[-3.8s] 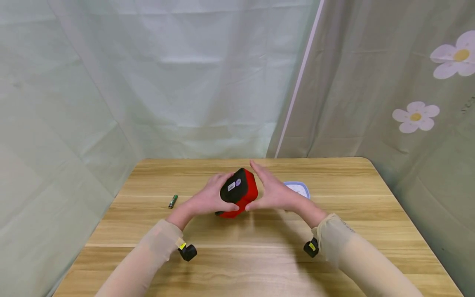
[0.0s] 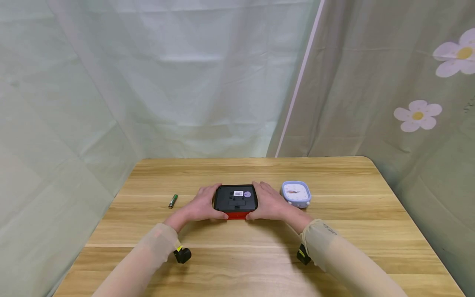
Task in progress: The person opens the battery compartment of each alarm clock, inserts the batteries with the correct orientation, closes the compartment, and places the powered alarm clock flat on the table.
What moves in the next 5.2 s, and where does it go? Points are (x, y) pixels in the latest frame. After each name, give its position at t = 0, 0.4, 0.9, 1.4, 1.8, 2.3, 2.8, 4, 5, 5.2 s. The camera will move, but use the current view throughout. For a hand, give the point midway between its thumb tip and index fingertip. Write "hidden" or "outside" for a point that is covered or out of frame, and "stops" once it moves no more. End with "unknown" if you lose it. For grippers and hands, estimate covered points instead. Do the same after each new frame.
right hand: (241, 200) (241, 200) (241, 199) (233, 199) (230, 204) (229, 205) (228, 206) (230, 206) (231, 206) (232, 203)

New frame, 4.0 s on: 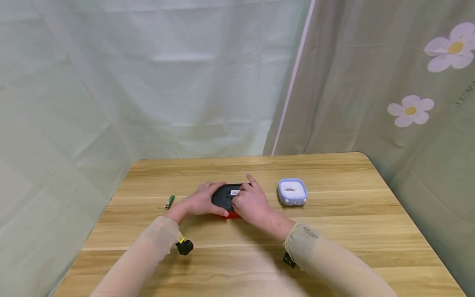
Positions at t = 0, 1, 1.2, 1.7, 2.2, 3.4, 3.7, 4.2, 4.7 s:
black battery cover: hidden hidden (232, 202) (231, 199) (233, 198) (275, 229) (275, 230) (275, 229) (279, 229)
right hand: (227, 206) (229, 206) (229, 202) (229, 200) (229, 200) (277, 228) (277, 230) (268, 230) (248, 202)

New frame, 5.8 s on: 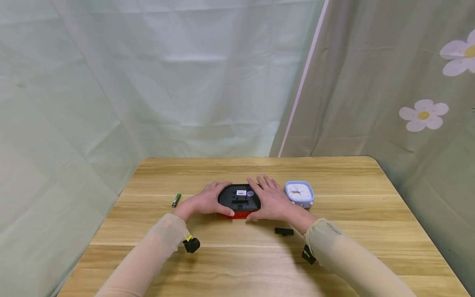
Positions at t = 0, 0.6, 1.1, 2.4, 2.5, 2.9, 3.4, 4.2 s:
left hand: (225, 198) (225, 197) (225, 197) (225, 197) (225, 197) (226, 197) (220, 185) (193, 181)

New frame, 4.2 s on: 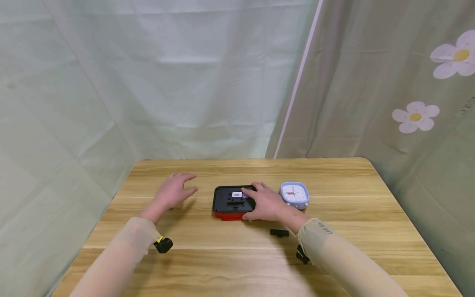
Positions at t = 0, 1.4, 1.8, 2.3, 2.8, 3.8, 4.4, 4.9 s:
green battery: hidden (173, 200) (174, 199) (175, 200) (176, 200) (192, 200) (196, 203) (201, 191)
left hand: (188, 182) (163, 204) (163, 203) (164, 203) (167, 202) (183, 203) (187, 205) (194, 192)

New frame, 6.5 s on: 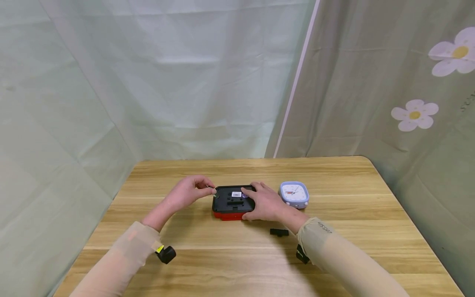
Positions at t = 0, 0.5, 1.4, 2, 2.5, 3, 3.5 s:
green battery: (214, 193) (215, 192) (220, 194) (228, 199) (232, 202) stops
left hand: (206, 191) (205, 192) (210, 194) (220, 201) (223, 203) (226, 205) (226, 205)

